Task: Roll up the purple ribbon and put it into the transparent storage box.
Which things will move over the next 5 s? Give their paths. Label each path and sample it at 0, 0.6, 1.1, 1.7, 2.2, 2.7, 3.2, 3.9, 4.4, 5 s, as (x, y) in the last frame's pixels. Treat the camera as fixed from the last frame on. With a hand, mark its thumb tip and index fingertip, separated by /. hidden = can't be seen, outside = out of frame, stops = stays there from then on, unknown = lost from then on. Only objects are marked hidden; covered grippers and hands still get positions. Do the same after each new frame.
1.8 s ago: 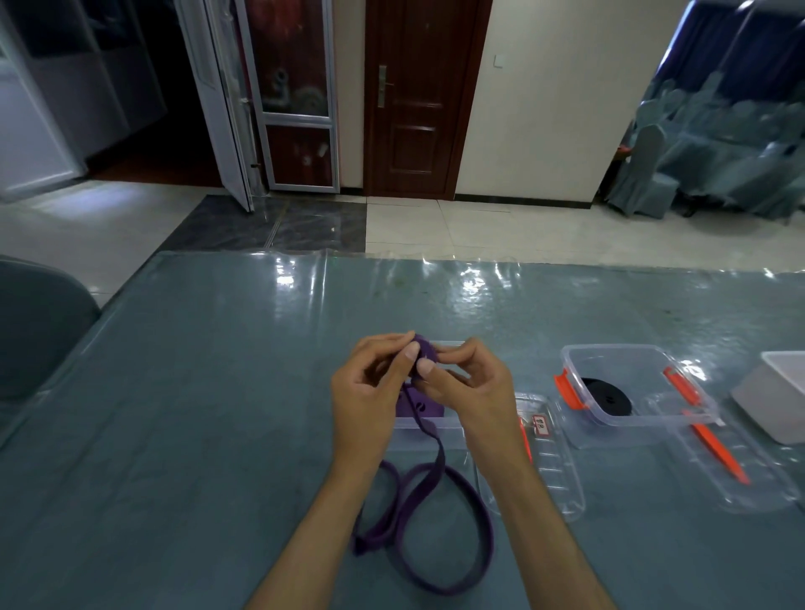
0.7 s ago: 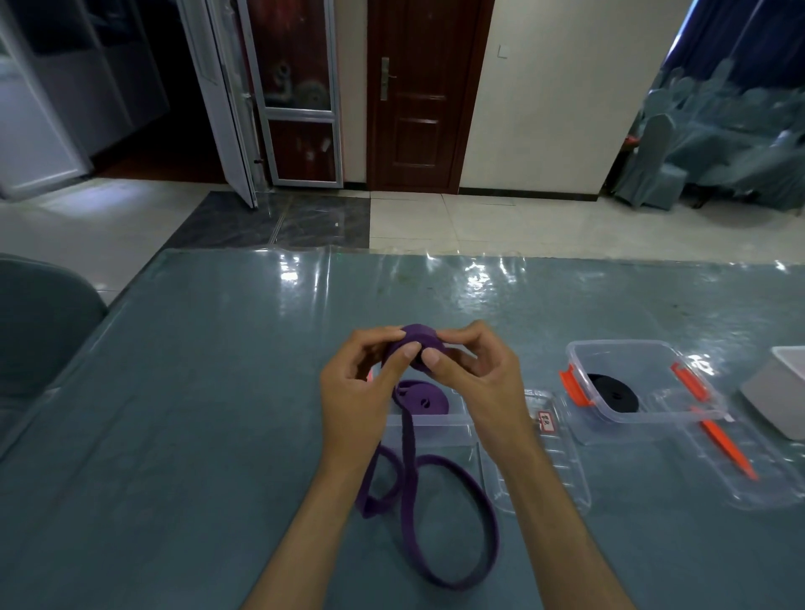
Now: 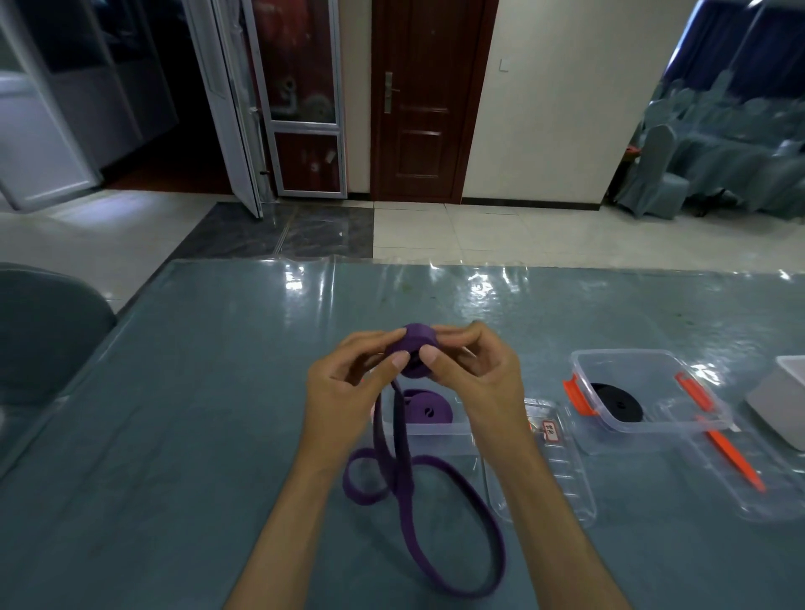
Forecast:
purple ribbon: (414, 348) (425, 342) (418, 352) (429, 349) (424, 351) (435, 346) (432, 352) (429, 349) (436, 342) (430, 360)
left hand: (404, 355)/(399, 327) (409, 351)/(406, 323) (405, 345)/(399, 321) (411, 350)/(410, 316) (407, 349)/(399, 326) (420, 352)/(413, 318) (421, 342)/(413, 314) (416, 335)/(410, 306) (410, 337)/(409, 310) (410, 341)/(401, 318)
right hand: (427, 351)/(438, 344) (438, 343)/(447, 332) (429, 347)/(448, 343) (447, 334)/(461, 337) (439, 341)/(452, 325) (450, 337)/(462, 328) (447, 343)/(468, 341) (449, 343)/(468, 344) (457, 331)/(468, 316) (445, 338)/(462, 317)

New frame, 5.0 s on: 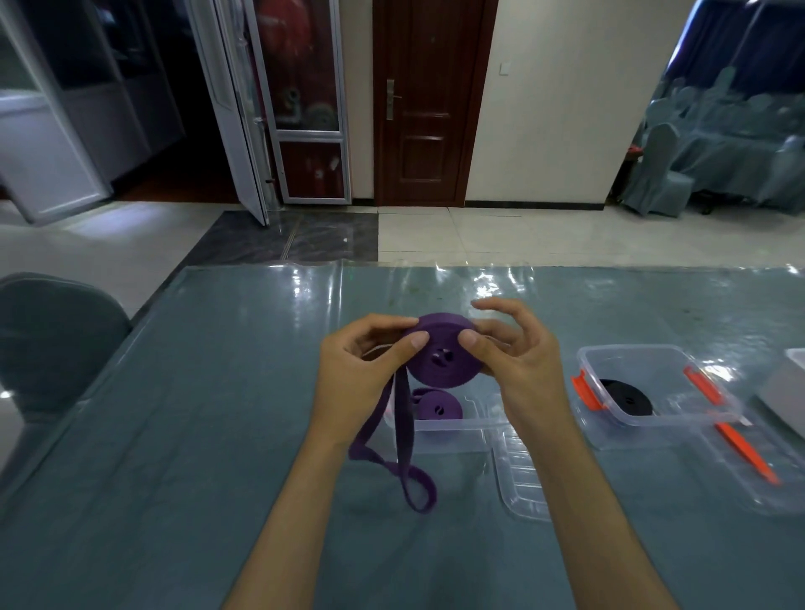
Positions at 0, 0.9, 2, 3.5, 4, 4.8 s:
purple ribbon: (443, 351) (440, 360) (446, 357) (444, 379) (456, 361) (462, 364)
left hand: (423, 333)/(415, 311) (430, 349)/(408, 308) (425, 350)/(413, 330) (431, 351)/(420, 319) (345, 383)/(362, 389) (347, 473)/(354, 456)
right hand: (458, 329)/(472, 309) (453, 339)/(459, 328) (454, 342)/(460, 320) (442, 357)/(450, 340) (455, 348)/(456, 318) (458, 350)/(463, 322)

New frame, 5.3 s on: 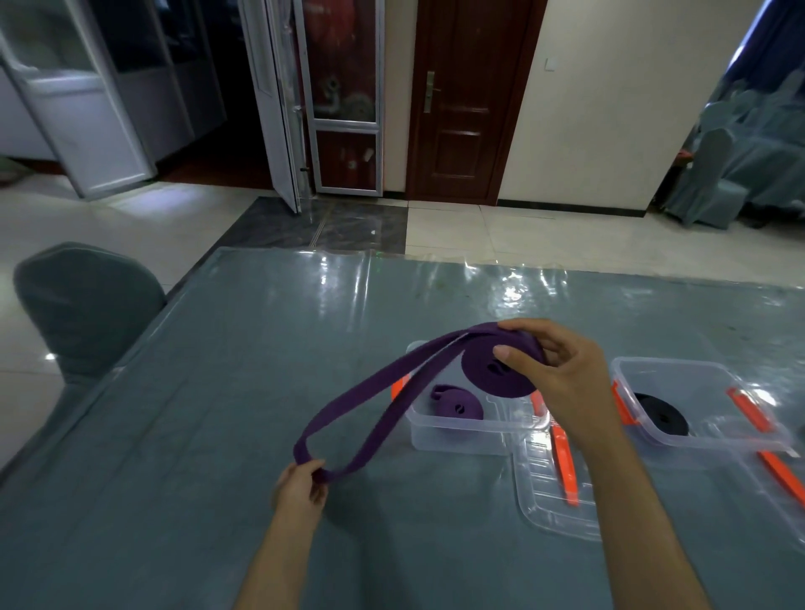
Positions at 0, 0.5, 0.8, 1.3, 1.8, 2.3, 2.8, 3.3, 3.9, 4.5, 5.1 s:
purple ribbon: (499, 361) (508, 365) (509, 370) (473, 409) (482, 409) (480, 390) (486, 383) (487, 384) (488, 373) (483, 394) (483, 386)
left hand: (327, 464)/(320, 461) (335, 461)/(330, 460) (327, 482)/(312, 488) (419, 406)/(412, 355) (464, 405)/(455, 373) (457, 368)/(451, 333) (468, 369)/(468, 339) (464, 365)/(458, 335) (456, 365)/(455, 327) (454, 368)/(447, 349) (443, 369)/(437, 359)
right hand: (498, 352)/(503, 324) (504, 357)/(511, 329) (506, 367)/(514, 337) (466, 403)/(470, 357) (491, 374)/(481, 361) (493, 372)/(505, 354) (494, 366)/(500, 326) (491, 363)/(511, 339) (503, 359)/(519, 340) (490, 386)/(501, 338) (493, 387)/(515, 354)

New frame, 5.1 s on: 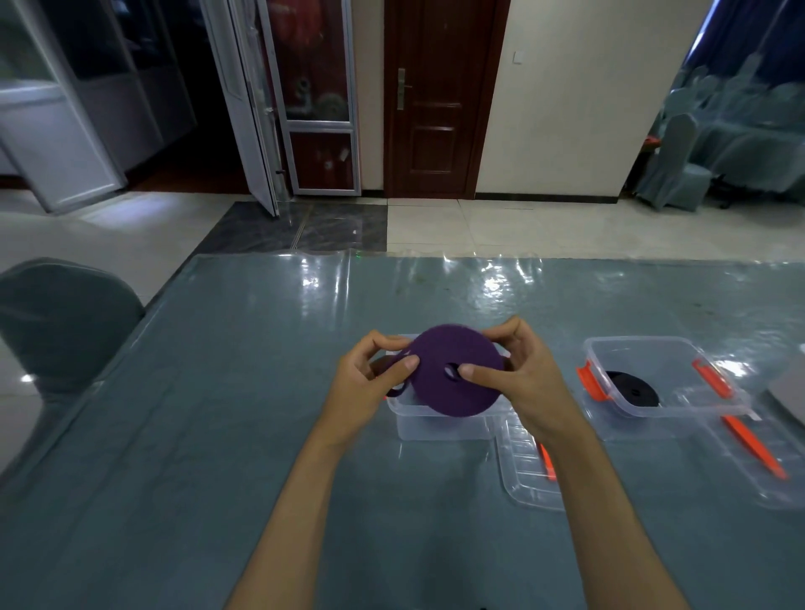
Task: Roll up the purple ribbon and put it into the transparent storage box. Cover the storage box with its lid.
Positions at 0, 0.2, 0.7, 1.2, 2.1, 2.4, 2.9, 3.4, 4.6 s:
purple ribbon: (453, 370) (453, 385) (474, 388) (470, 348) (439, 401) (444, 393) stops
clear lid with orange handle: (543, 450) (543, 450) (543, 450) (543, 450) (543, 450) (543, 450) (547, 447) (571, 486) (613, 462)
left hand: (415, 356)/(409, 347) (419, 359)/(411, 344) (438, 392)/(434, 367) (443, 338)/(438, 326) (425, 384)/(424, 375) (428, 380)/(417, 371) (416, 400)/(385, 381) (417, 396)/(384, 374) (420, 397)/(384, 362)
right hand: (461, 369)/(482, 338) (460, 379)/(462, 324) (485, 380)/(493, 346) (478, 341)/(493, 321) (455, 393)/(452, 391) (460, 368)/(461, 349) (546, 430)/(548, 427) (561, 469)/(568, 473) (612, 474)/(604, 439)

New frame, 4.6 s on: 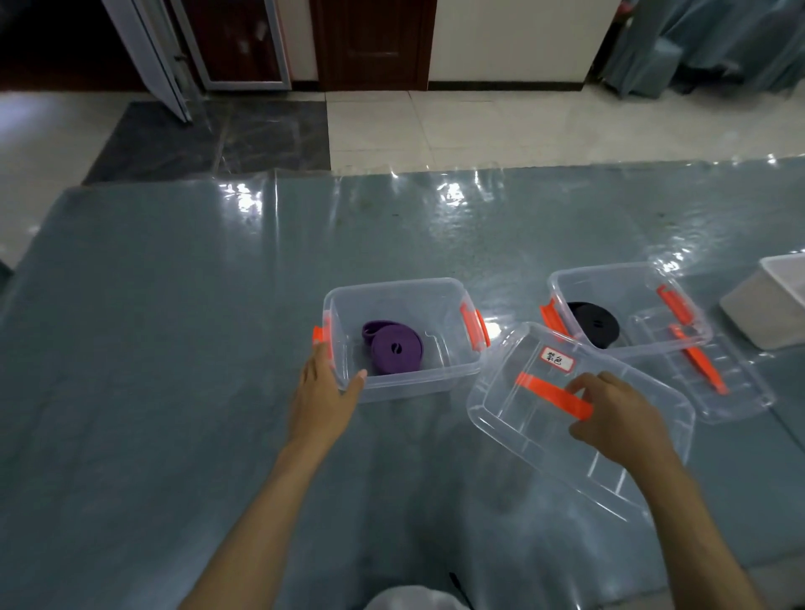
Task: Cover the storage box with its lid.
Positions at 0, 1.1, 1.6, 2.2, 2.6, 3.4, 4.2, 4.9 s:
clear lid with orange handle: (575, 415) (401, 329) stops
clear lid with orange handle: (698, 360) (698, 360) (698, 360) (698, 360) (698, 360) (675, 365) (734, 363) (603, 312)
left hand: (364, 371)/(318, 331) (334, 324)/(328, 320) (332, 326)/(330, 328) (362, 369)/(357, 335) (497, 408)/(504, 374) (621, 394)/(631, 341) (635, 379)/(630, 346) (576, 316)/(549, 305)
right hand: (575, 434)/(568, 396) (421, 336)/(406, 320) (469, 314)/(475, 307) (503, 365)/(501, 348) (595, 418)/(591, 403) (725, 355)/(717, 355) (774, 386)/(789, 375) (650, 317)/(630, 299)

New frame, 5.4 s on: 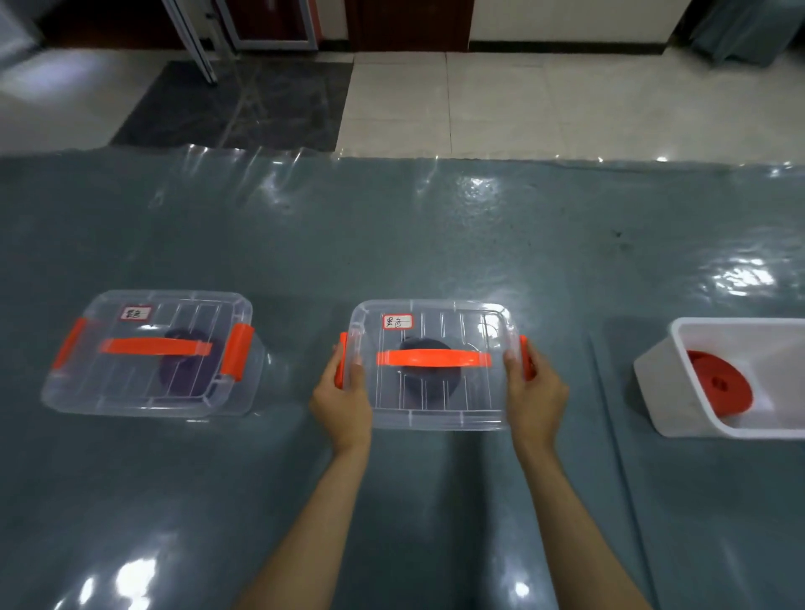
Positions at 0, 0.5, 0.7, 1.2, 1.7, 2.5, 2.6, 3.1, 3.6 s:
blue lid with orange handle: outside outside outside outside outside outside outside (760, 377) (756, 372)
left hand: (356, 361)/(342, 346) (373, 425)/(375, 389) (437, 474)/(442, 446) (633, 506)/(634, 473) (764, 484)/(771, 425) (755, 458)/(755, 436) (748, 432)/(744, 419) (703, 381)/(683, 364) (703, 367)/(677, 350)
right hand: (512, 354)/(527, 341) (538, 425)/(538, 405) (572, 496)/(567, 474) (757, 547)/(744, 528) outside outside outside outside outside

